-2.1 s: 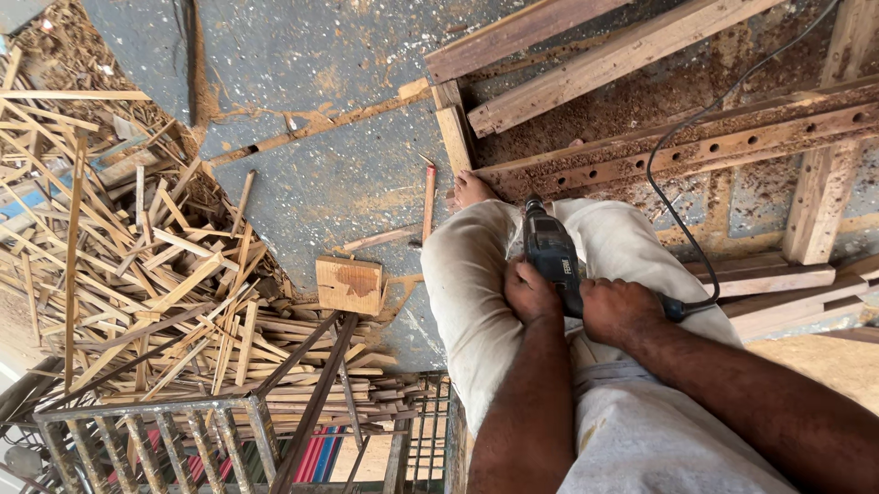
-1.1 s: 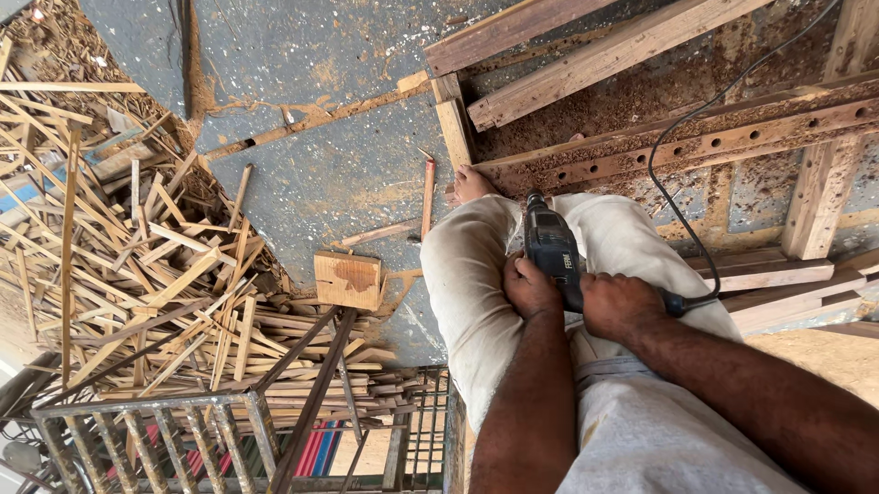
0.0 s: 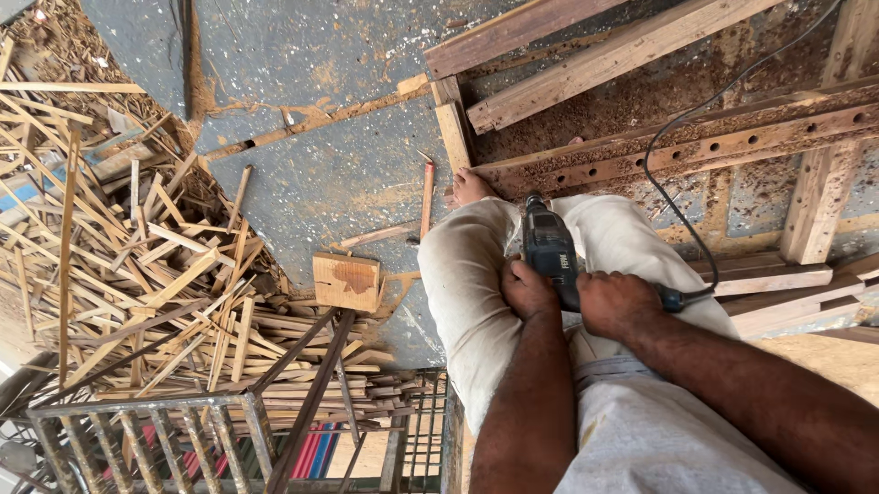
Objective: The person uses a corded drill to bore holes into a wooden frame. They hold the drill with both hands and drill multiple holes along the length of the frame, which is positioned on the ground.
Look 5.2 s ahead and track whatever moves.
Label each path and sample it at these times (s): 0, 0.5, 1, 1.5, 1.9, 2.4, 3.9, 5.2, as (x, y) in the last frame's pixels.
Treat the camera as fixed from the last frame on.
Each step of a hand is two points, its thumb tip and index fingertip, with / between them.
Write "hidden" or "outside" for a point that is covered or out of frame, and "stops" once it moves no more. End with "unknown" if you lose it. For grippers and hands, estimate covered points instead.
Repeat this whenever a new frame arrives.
blue and black corded drill: (549, 248) (548, 280) (553, 219) (587, 291) (731, 285) (862, 241) (559, 306) (522, 293)
left hand: (519, 263)/(527, 254) (525, 231)/(534, 231) (553, 204)/(560, 214) (570, 294)/(589, 299) (460, 318)/(472, 301) (415, 390)/(411, 375) (495, 326)/(498, 312) (529, 298)/(498, 278)
right hand: (596, 302)/(596, 291) (592, 291)/(591, 282) (611, 272)/(609, 255) (659, 358)/(655, 333) (777, 364)/(787, 340) outside (600, 394)/(617, 359) (553, 373)/(568, 336)

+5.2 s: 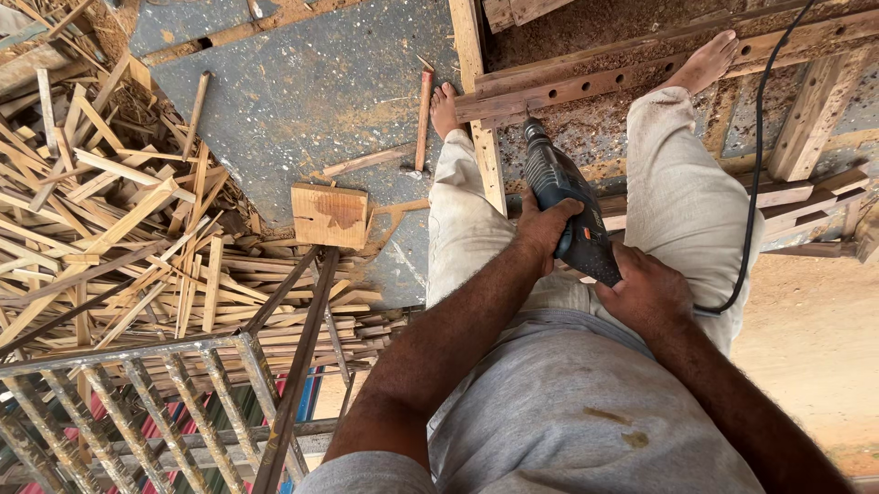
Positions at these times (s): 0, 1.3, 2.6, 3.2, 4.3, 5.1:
blue and black corded drill: (566, 203) (564, 192) (571, 183) (571, 179) (583, 176) (588, 173)
left hand: (580, 206)/(532, 191) (536, 208)/(545, 213) (573, 187)/(534, 181) (554, 187)/(535, 177) (580, 190)/(575, 172) (576, 179)/(567, 172)
right hand: (601, 286)/(616, 247) (602, 263)/(603, 236) (611, 258)/(619, 240) (608, 258)/(612, 240) (621, 250)/(623, 240) (622, 244)/(624, 230)

